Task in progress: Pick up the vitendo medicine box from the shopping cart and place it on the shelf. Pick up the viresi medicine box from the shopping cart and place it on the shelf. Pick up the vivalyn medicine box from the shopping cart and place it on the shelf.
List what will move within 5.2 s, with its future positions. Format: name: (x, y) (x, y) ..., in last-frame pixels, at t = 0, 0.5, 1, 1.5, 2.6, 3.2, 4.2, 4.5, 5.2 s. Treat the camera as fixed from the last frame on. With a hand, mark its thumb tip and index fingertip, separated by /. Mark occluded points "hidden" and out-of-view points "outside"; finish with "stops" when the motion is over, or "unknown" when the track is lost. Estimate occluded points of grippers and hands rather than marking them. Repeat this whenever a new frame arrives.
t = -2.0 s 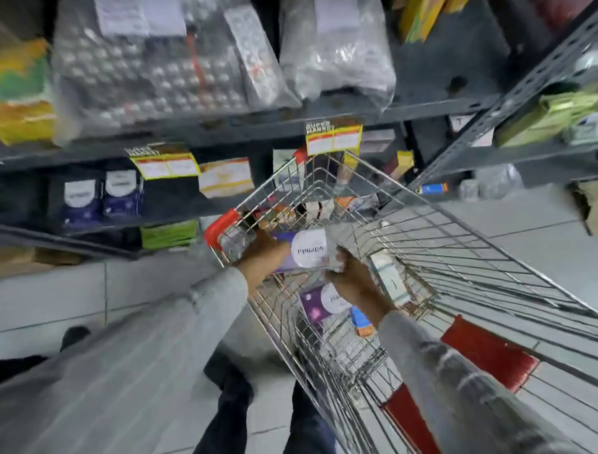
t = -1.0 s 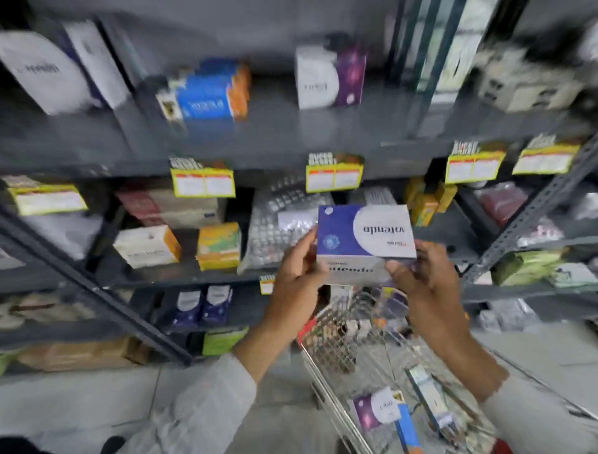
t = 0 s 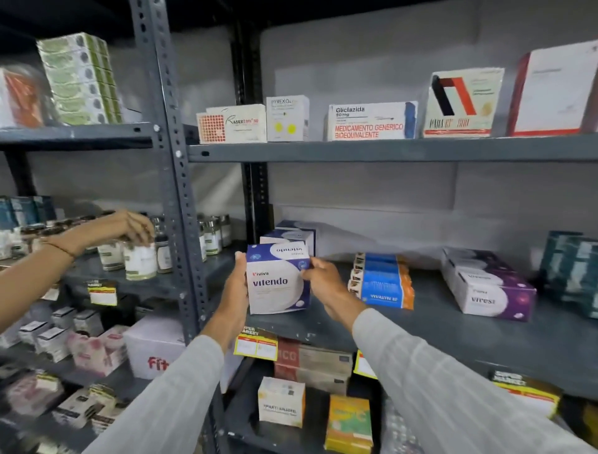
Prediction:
blue and white vitendo box: (278, 277) (263, 277) stops
purple and white viresi box: outside outside outside outside (505, 348) (477, 310) (518, 329) stops
left hand: (242, 252)/(271, 261) (282, 319)/(281, 305) outside outside (395, 339)/(383, 311) (368, 327)/(347, 312) outside outside outside
right hand: (302, 277)/(295, 265) (376, 340)/(365, 319) outside outside (530, 389)/(520, 320) (493, 324)/(482, 287) outside outside outside

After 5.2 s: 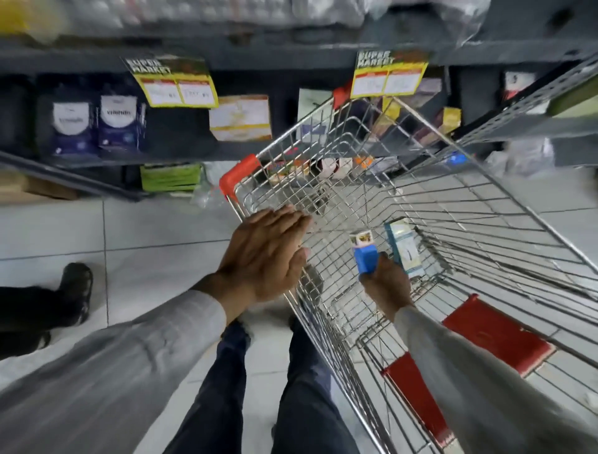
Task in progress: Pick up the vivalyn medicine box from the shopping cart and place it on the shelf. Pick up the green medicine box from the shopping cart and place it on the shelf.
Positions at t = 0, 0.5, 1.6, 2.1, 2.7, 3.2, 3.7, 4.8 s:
blue and orange vivalyn box: (365, 254) outside hidden hidden hidden hidden hidden hidden
teal green and white box: (405, 248) (405, 248) (405, 248) (405, 248) (407, 242) (391, 243) (438, 107) hidden
left hand: (303, 247)/(305, 214) outside unknown
right hand: (363, 276)/(373, 269) (403, 154)/outside unknown

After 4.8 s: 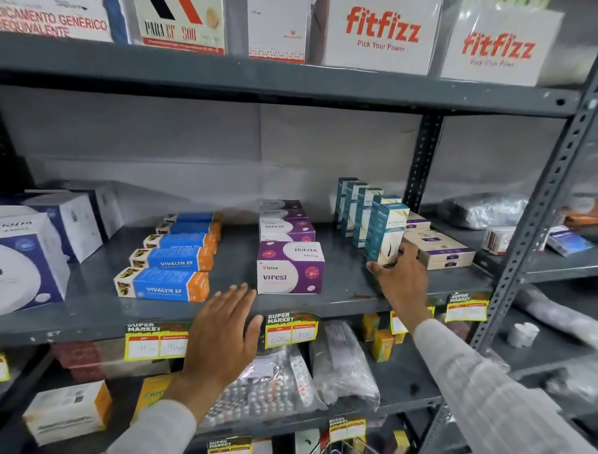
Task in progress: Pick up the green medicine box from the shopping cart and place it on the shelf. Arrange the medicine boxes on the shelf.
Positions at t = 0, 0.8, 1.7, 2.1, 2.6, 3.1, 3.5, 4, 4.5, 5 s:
blue and white vitendo box: (25, 262) (25, 262) (25, 262) (25, 262) (25, 262) (25, 262) (25, 262) (25, 262) outside (0, 257)
blue and orange vivalyn box: (163, 285) (163, 285) (163, 285) (163, 285) (163, 285) (163, 277) (168, 278) (186, 277) stops
teal green and white box: (386, 234) (400, 236) stops
left hand: (258, 316)/(250, 295) (258, 317)/(250, 294) (251, 319)/(245, 290) (252, 319)/(244, 289) (98, 311)/(93, 300) (91, 322)/(87, 304) (92, 322)/(88, 301) outside outside outside
right hand: (369, 264)/(397, 250) (382, 266)/(408, 254) (302, 267)/(303, 244) (304, 266)/(304, 244) (199, 290)/(204, 277) (187, 279)/(188, 263) (187, 282)/(189, 265) (32, 294)/(57, 246) outside outside/(5, 254)

